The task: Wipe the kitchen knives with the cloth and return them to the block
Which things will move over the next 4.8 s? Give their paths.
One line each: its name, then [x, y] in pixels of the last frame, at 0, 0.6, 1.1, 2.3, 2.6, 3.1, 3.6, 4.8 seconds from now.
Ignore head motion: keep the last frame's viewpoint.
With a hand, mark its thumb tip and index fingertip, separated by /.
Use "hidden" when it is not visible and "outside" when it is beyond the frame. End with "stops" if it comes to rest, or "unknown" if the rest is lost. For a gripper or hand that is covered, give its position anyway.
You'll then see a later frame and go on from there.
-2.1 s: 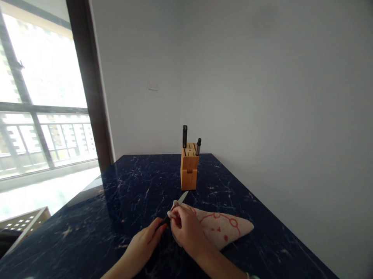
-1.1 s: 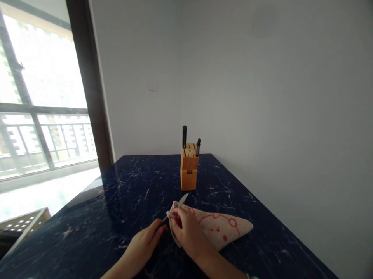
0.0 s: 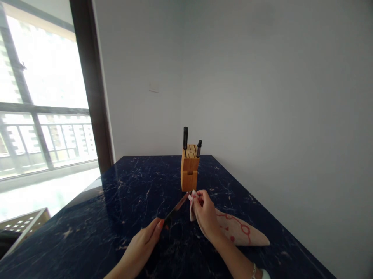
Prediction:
white cloth with red pattern: [230, 229] [226, 227] [222, 227] [220, 227] [220, 227] [221, 226] [225, 227] [229, 228]
left hand: [162, 223]/[165, 230] [164, 227]/[161, 229] [164, 231]/[162, 231] [165, 229]/[161, 231] [164, 228]/[161, 230] [163, 231]/[163, 230] stops
right hand: [196, 196]/[195, 196] [190, 201]/[187, 198] [184, 206]/[182, 204] [182, 214]/[178, 215] [182, 214]/[178, 215] [182, 207]/[179, 209] [189, 201]/[186, 201] [192, 203]/[191, 203]

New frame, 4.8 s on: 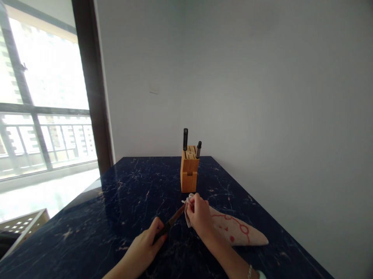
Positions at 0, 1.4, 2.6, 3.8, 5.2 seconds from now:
white cloth with red pattern: [228, 229] [215, 228] stops
right hand: [191, 203]/[191, 204] [175, 221]/[171, 222] stops

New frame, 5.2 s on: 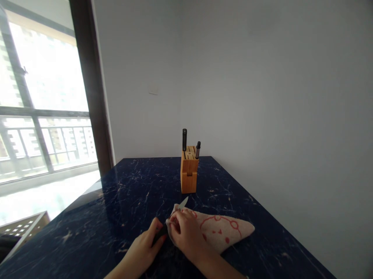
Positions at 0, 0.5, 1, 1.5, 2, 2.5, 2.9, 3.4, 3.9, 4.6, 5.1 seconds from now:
black-handled kitchen knife: [170, 220] [171, 221] [167, 214] [159, 208] [149, 205] [153, 211] [149, 213] [146, 215] [145, 212] [158, 234] [159, 235]
left hand: [163, 236]/[163, 232] [164, 236]/[164, 232] [164, 229]/[162, 228] [157, 217]/[161, 221] [151, 211]/[157, 211] [161, 220]/[165, 214] [149, 210]/[150, 223] [149, 212]/[142, 232] [149, 211]/[145, 229] [166, 229]/[167, 245] [165, 233]/[165, 250]
right hand: [175, 222]/[172, 223] [174, 222]/[171, 221] [174, 226]/[172, 225] [172, 224]/[171, 223] [169, 235]/[166, 226] [169, 228]/[166, 222] [172, 226]/[167, 218] [177, 215]/[175, 214] [179, 223]/[177, 224] [172, 225]/[168, 226] [173, 224]/[169, 224]

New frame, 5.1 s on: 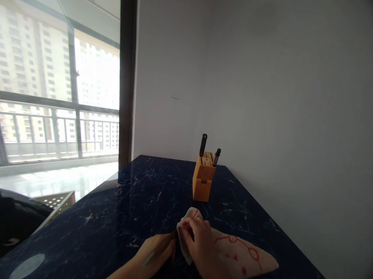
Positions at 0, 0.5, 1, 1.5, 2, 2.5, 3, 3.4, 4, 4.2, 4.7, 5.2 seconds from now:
black-handled kitchen knife: [170, 239] [168, 238] [167, 236] [169, 238] [168, 237] [168, 235] stops
white cloth with red pattern: [230, 250] [229, 251] [229, 250] [228, 250] [231, 251] [239, 252] [240, 251] [240, 250] [230, 251] [230, 252] [236, 253] [238, 253]
left hand: [176, 238]/[174, 257] [174, 238]/[172, 255] [173, 236]/[171, 255] [175, 239]/[172, 257] [176, 236]/[173, 256] [176, 229]/[167, 260] [173, 227]/[168, 255] [174, 228]/[170, 253] [176, 234]/[174, 251] [177, 236]/[175, 252] [176, 231]/[171, 255] [176, 231]/[169, 256]
right hand: [185, 230]/[180, 229] [185, 232]/[181, 230] [185, 234]/[181, 232] [184, 237]/[179, 235] [187, 230]/[183, 231] [198, 220]/[193, 219] [200, 219]/[195, 218] [195, 223]/[191, 223] [185, 234]/[180, 234] [185, 234]/[180, 234] [192, 221]/[189, 221] [198, 215]/[196, 216]

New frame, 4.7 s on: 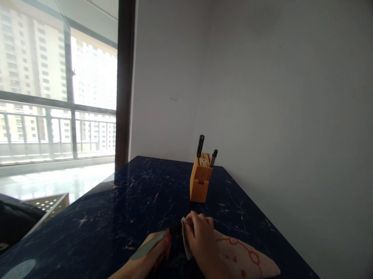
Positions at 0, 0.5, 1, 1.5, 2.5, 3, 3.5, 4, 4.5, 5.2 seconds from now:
black-handled kitchen knife: [165, 234] [165, 234] [166, 231] [166, 229] [173, 215] [171, 214] [169, 221] [165, 219] [158, 212] [167, 225]
left hand: [172, 232]/[168, 256] [172, 232]/[166, 257] [170, 228]/[167, 255] [170, 229]/[168, 251] [175, 231]/[174, 226] [170, 223]/[176, 217] [171, 225]/[175, 221] [165, 216]/[171, 214] [158, 210]/[163, 211] [171, 225]/[175, 222]
right hand: [189, 222]/[186, 222] [195, 215]/[193, 217] [194, 220]/[190, 220] [195, 220]/[191, 218] [185, 225]/[183, 226] [185, 226]/[181, 225] [181, 228]/[182, 226] [188, 227]/[184, 209] [189, 227]/[189, 224] [184, 225]/[183, 228]

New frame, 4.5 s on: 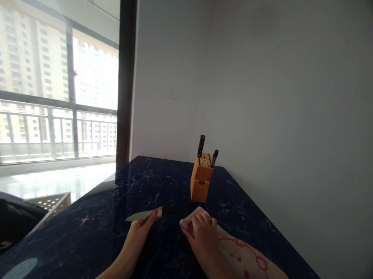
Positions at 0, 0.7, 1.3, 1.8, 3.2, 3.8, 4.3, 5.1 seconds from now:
black-handled kitchen knife: [159, 212] [168, 225] [171, 226] [171, 225] [170, 226] [170, 226] [170, 224] [168, 222]
left hand: [159, 209]/[164, 211] [171, 225]/[175, 222] [172, 226]/[177, 223] [174, 226]/[178, 223] [174, 227]/[180, 223] [172, 225]/[177, 222] [171, 223]/[175, 221] [168, 219]/[172, 217]
right hand: [190, 227]/[190, 224] [185, 225]/[184, 228] [185, 225]/[182, 225] [186, 228]/[182, 227] [184, 229]/[181, 231] [187, 226]/[184, 227] [194, 222]/[190, 221] [199, 220]/[196, 218]

